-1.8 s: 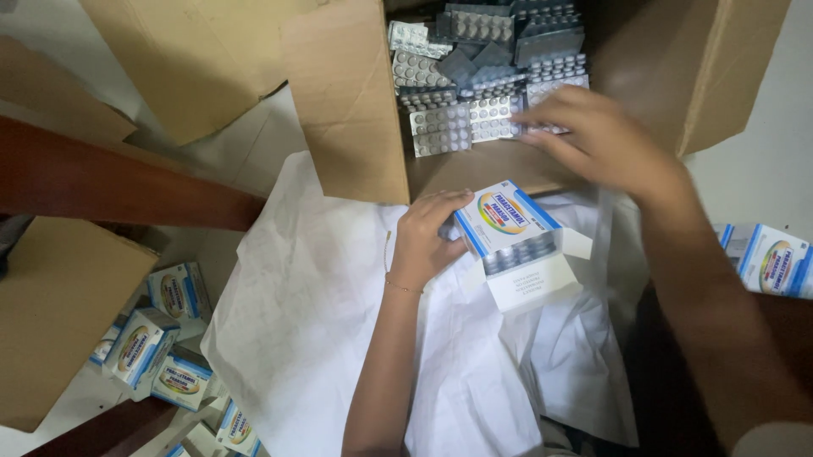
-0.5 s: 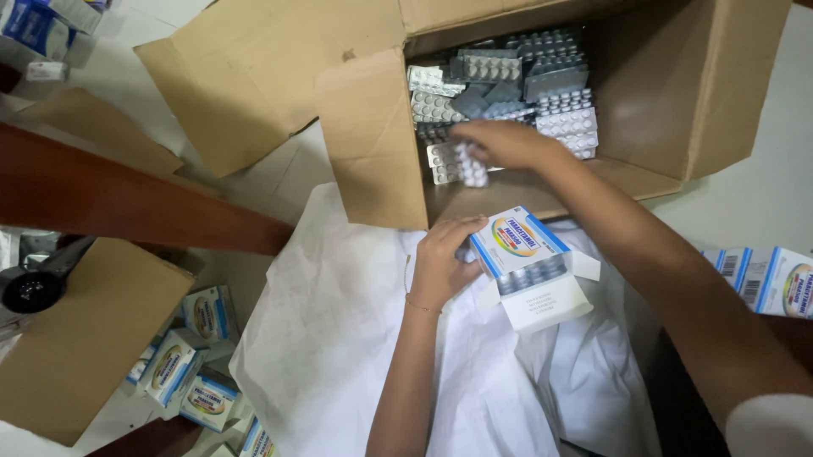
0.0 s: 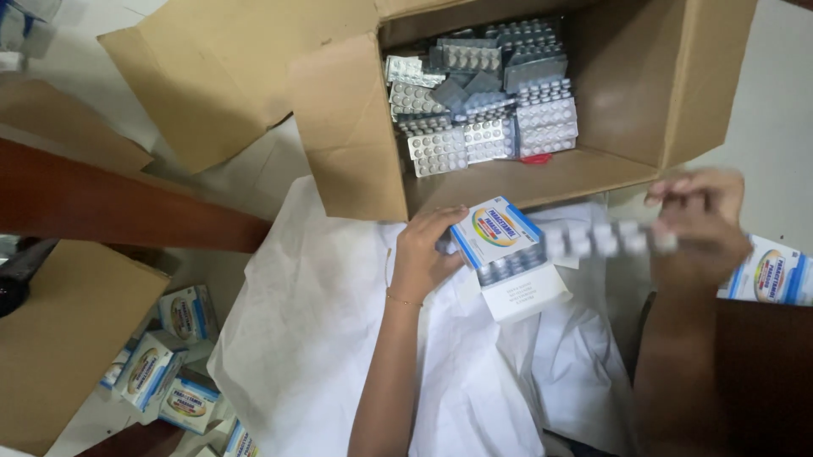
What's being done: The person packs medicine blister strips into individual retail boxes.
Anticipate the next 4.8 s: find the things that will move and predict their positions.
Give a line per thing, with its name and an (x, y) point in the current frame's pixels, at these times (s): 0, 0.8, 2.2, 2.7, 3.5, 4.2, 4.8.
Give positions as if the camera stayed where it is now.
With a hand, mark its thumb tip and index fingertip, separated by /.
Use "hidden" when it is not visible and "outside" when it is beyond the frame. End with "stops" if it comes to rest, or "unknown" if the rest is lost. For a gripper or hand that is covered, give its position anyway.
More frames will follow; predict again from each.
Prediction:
silver blister strip of white tablets: (606, 239) (531, 275) hidden hidden hidden hidden hidden
silver blister strip of white tablets: hidden hidden hidden hidden (453, 139) (591, 253) (523, 269)
right hand: (650, 220)/(655, 227) (559, 287)/(544, 274) (532, 283)/(508, 264) (415, 143)/(411, 139) (460, 137)/(443, 119) (632, 269)/(632, 244) (557, 292)/(546, 278)

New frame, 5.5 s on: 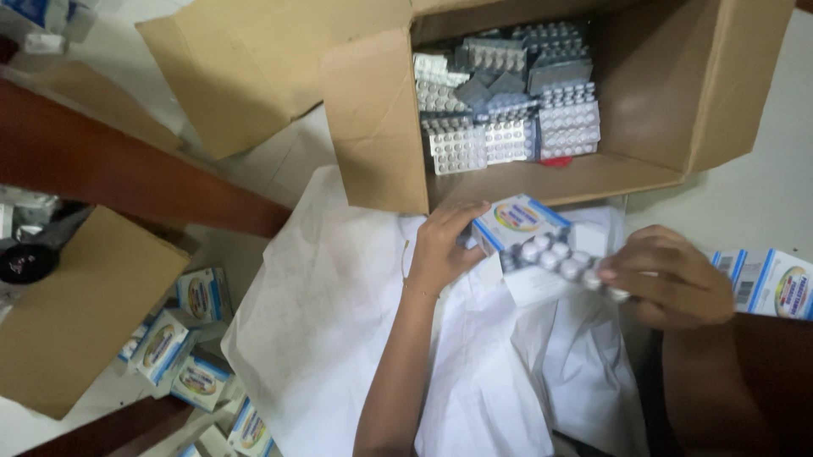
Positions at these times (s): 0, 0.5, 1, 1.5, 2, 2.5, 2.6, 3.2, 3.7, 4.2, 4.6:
silver blister strip of white tablets: (572, 265) (569, 260) (562, 258) (556, 256) hidden hidden hidden hidden hidden hidden hidden
right hand: (630, 279)/(613, 269) (618, 273)/(623, 268) (591, 291)/(595, 274) (582, 286)/(576, 266) (541, 265)/(531, 260) (532, 256)/(526, 248) (534, 258)/(526, 248) (537, 252)/(520, 242) (471, 142)/(455, 139) (442, 152)/(427, 154) (583, 132)/(580, 103)

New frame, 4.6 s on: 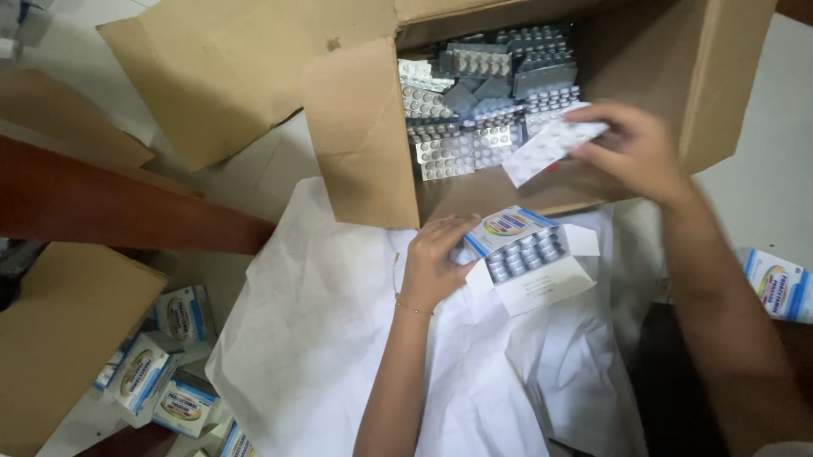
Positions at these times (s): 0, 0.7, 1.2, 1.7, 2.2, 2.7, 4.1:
silver blister strip of white tablets: (553, 143) (581, 240) (563, 237) (541, 238) hidden hidden hidden
left hand: (489, 255)/(478, 218) (489, 255)/(479, 218) (489, 251)/(477, 219) (481, 253)/(478, 217) (485, 253)/(478, 218) (486, 256)/(483, 219) (496, 261)/(474, 238)
right hand: (574, 149)/(570, 121) (613, 259)/(610, 233) (603, 265)/(564, 242) (554, 253)/(529, 226) (559, 248)/(542, 239) (531, 242)/(531, 216) (530, 255)/(536, 229)

